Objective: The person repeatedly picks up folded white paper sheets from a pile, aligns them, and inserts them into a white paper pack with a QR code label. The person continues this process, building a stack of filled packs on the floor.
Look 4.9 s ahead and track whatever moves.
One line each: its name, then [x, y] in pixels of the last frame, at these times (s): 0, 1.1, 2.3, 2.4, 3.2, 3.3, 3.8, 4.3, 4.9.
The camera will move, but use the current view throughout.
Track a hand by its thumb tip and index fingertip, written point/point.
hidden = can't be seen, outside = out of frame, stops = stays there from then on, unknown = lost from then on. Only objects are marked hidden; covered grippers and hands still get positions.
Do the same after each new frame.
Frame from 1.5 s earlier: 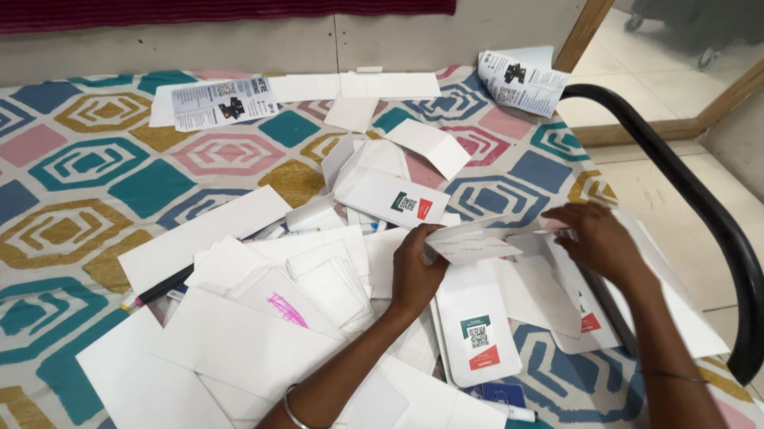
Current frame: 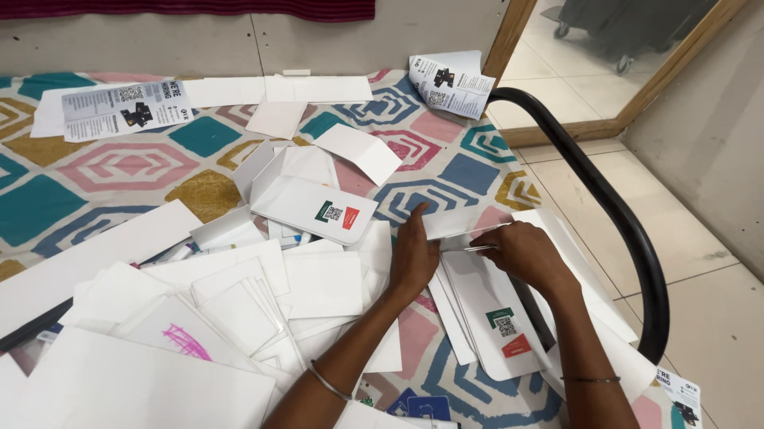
folded white QR code card pack: [495, 312] [496, 298] [510, 315] [528, 325] [513, 311] [510, 309] [490, 293] [483, 290] [490, 289]
bunch of folded QR code cards: [310, 206] [310, 206] [381, 230] [414, 272] [464, 265] [456, 269] [449, 276] [444, 284] hidden
left hand: [437, 244]/[424, 205] [434, 248]/[440, 214] [325, 172]/[335, 146] [373, 186]/[390, 164] [457, 230]/[468, 202] [453, 227]/[466, 203] [448, 232]/[467, 192] [417, 200]/[423, 193] [444, 202]/[446, 198]
right hand: [486, 255]/[479, 248] [494, 235]/[493, 229] [505, 252]/[490, 243] [526, 259]/[505, 245] [516, 249]/[502, 240] [510, 246]/[497, 239] [499, 237]/[491, 229] [498, 241]/[506, 208] [496, 238]/[502, 187]

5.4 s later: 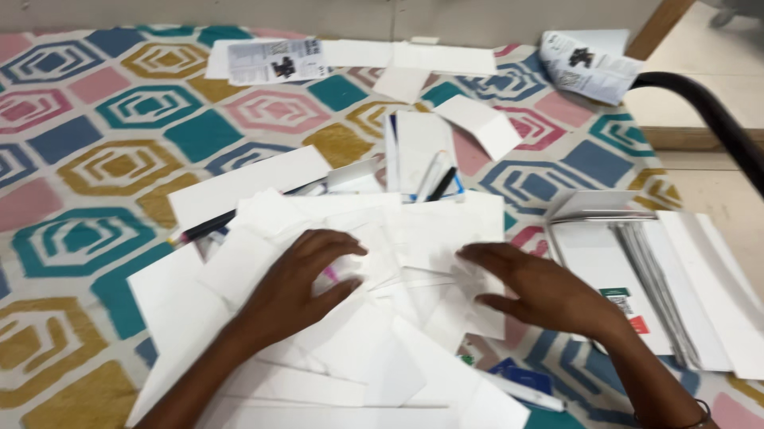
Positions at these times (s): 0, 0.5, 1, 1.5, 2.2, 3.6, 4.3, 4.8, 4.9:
bunch of folded white sheets: [328, 328] [327, 321] [363, 279] [391, 136] [395, 207] [735, 259] [716, 258] [690, 255] [690, 255]
left hand: [356, 293]/[362, 256] [307, 362]/[335, 254] [356, 323]/[346, 263] [403, 261]/[365, 188] [383, 240]/[380, 204] [663, 301]/[648, 259] [650, 312]/[636, 261] stops
right hand: [480, 302]/[463, 253] [356, 317]/[377, 289] [413, 284]/[418, 269] [454, 211]/[464, 182] [395, 273]/[416, 218] [683, 320]/[759, 265] [674, 320]/[737, 276] [667, 331]/[711, 273] [665, 331]/[711, 273]

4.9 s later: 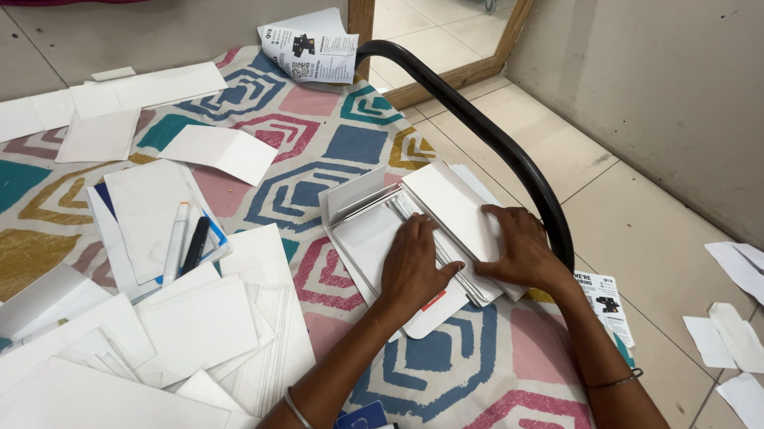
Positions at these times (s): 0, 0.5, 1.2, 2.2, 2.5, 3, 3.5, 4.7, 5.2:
bunch of folded white sheets: [455, 216] [455, 217] [455, 223] [458, 252] stops
bunch of folded white sheets: hidden hidden hidden [167, 399] [167, 399] [236, 410] [262, 402] [262, 333] [322, 417]
left hand: [459, 268]/[431, 225] [458, 266]/[431, 218] [456, 267]/[425, 209] [424, 336]/[423, 291] outside/[168, 354] outside/[125, 338] outside/[155, 375] outside/[205, 378] outside
right hand: [477, 273]/[489, 208] [468, 279]/[485, 216] [465, 271]/[482, 219] [451, 272]/[469, 219] [304, 376]/[292, 310] outside/[225, 345] [255, 412]/[291, 373] [274, 372]/[291, 306] outside/[279, 401]

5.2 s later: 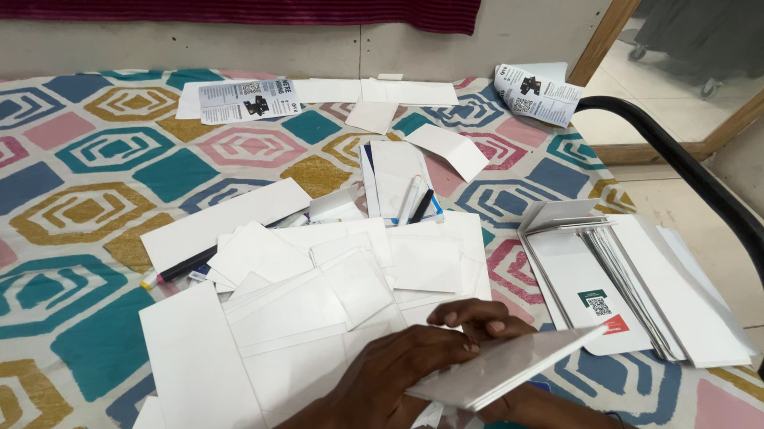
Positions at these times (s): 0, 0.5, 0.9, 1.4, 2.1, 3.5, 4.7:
bunch of folded white sheets: [501, 367] [364, 247] [507, 216] [670, 256] [652, 267] [644, 266] [642, 265]
left hand: [447, 387]/[457, 349] [381, 292]/[379, 280] [537, 260]/[519, 235] [656, 277]/[632, 252] [626, 316]/[627, 286] [625, 317]/[620, 280] [623, 317]/[622, 277]
right hand: [471, 384]/[493, 330] [410, 339]/[437, 260] [511, 353]/[581, 250] [660, 324]/[760, 262] [649, 330]/[709, 274] [644, 328]/[681, 295] [640, 337]/[674, 298]

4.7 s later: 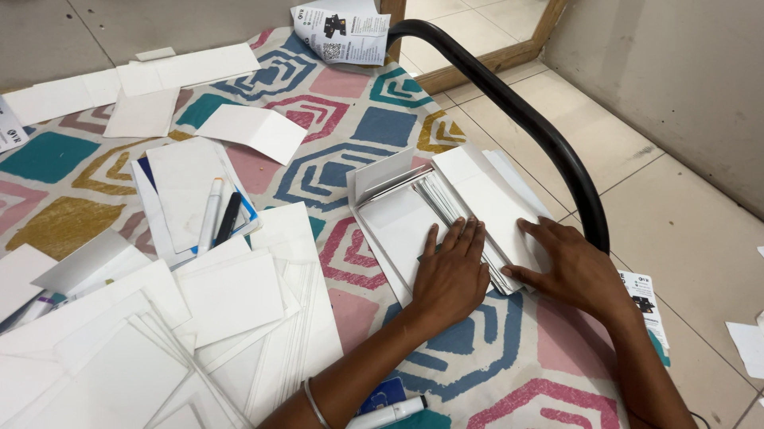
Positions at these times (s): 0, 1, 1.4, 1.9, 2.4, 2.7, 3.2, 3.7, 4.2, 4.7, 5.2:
bunch of folded white sheets: [489, 209] [510, 225] stops
bunch of folded white sheets: hidden [89, 417] outside [187, 402] [206, 396] [181, 368] [43, 353] [104, 323] [118, 330] [176, 302] [201, 292]
left hand: [485, 265]/[478, 224] [259, 403]/[246, 331] outside/[99, 356] outside/[155, 364] outside/[173, 357] outside/[138, 316] [166, 427]/outside [182, 401]/outside [195, 399]/[19, 322] [198, 382]/[144, 313] [206, 369]/[153, 313]
right hand: [505, 277]/[527, 226] [377, 399]/[338, 331] outside [259, 406]/[207, 336] [263, 414]/[200, 332] [266, 375]/[153, 315] [210, 417]/[168, 300] [225, 336]/[225, 328] [209, 388]/[198, 367] [228, 395]/[254, 379] [248, 372]/[263, 362]

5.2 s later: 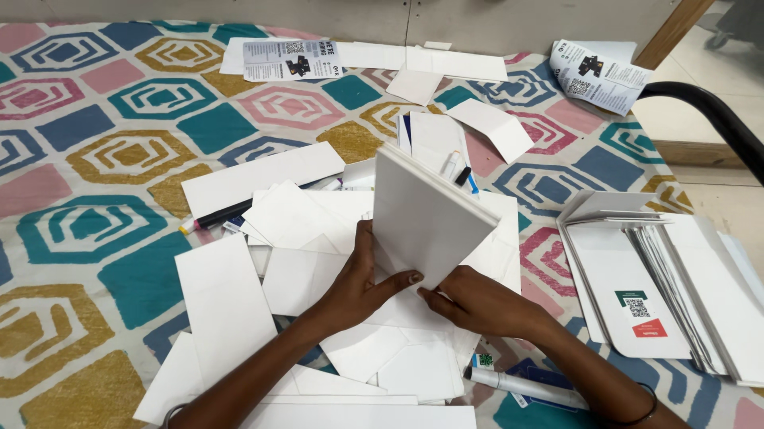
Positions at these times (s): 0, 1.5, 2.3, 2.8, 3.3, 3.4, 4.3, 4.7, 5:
bunch of folded white sheets: [427, 220] [321, 222] [457, 330] [725, 345] [720, 291] [715, 288] [714, 285] stops
left hand: [417, 274]/[388, 220] [386, 256]/[366, 220] [456, 287]/[423, 184] [666, 273]/[640, 227] [708, 367]/[679, 299] stops
right hand: [425, 297]/[430, 298] [373, 359]/[401, 244] [536, 409]/[544, 346] outside [733, 371]/outside [722, 365]/outside [720, 360]/outside [718, 361]/outside [716, 357]/outside

